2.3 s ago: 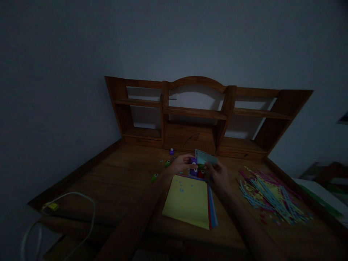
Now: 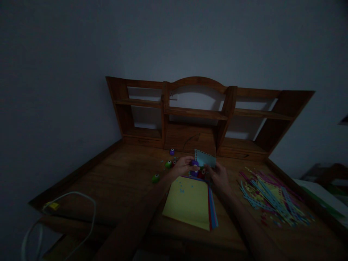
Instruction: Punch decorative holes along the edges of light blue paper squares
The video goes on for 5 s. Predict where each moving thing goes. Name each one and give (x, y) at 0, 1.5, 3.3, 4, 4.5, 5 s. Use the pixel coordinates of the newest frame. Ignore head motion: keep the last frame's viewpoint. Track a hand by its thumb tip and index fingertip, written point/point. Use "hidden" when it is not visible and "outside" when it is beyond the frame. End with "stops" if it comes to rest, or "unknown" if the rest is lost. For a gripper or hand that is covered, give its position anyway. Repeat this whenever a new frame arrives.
light blue paper square: (206, 158) (212, 154) (210, 155) stops
purple craft punch: (195, 163) (186, 157) hidden (190, 161) (189, 161) (188, 168)
left hand: (200, 169)/(199, 163) (186, 150)/(189, 156) unknown

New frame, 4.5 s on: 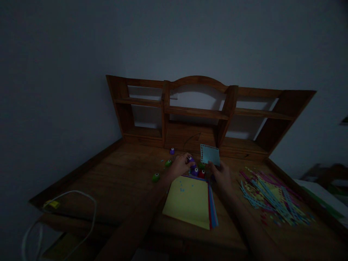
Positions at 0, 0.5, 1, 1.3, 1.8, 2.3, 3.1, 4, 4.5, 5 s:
purple craft punch: (190, 160) (188, 168) stops
left hand: (194, 164)/(194, 160) (189, 171)/(191, 168) (180, 154)/(184, 156) (175, 153)/(176, 155) (172, 151)/(174, 154) (173, 150)/(178, 149) (177, 157)/(181, 154) unknown

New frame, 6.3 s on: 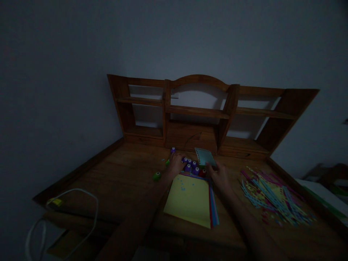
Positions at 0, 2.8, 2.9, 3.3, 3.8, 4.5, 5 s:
light blue paper square: (206, 157) (205, 158) (203, 158) (202, 157) (180, 147) (185, 147) (191, 149)
green craft punch: (202, 167) (202, 167) (202, 167) (202, 167) (202, 167) (203, 164) (212, 156)
left hand: (185, 163)/(187, 157) (207, 169)/(205, 155) (197, 160)/(191, 149) (203, 161)/(202, 165) (185, 149)/(190, 156) (185, 150)/(192, 160) (195, 156)/(192, 162)
right hand: (208, 164)/(206, 165) (214, 161)/(213, 163) (211, 162)/(211, 164) (207, 164)/(206, 167) (207, 162)/(205, 158) (204, 166)/(202, 162) (210, 156)/(214, 150)

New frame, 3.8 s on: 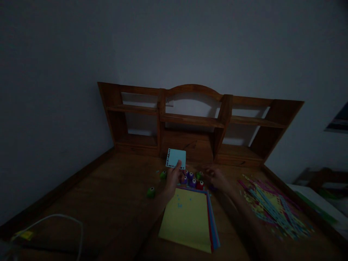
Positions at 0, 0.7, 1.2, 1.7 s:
light blue paper square: (176, 159) (181, 159) (187, 161) (185, 162)
green craft punch: (200, 175) (200, 175) (209, 166) hidden
left hand: (181, 161)/(186, 167) (181, 162)/(189, 173) (192, 169)/(189, 175) (192, 169)/(191, 178)
right hand: (204, 173)/(202, 169) (201, 177)/(199, 173) (207, 167)/(211, 159) unknown

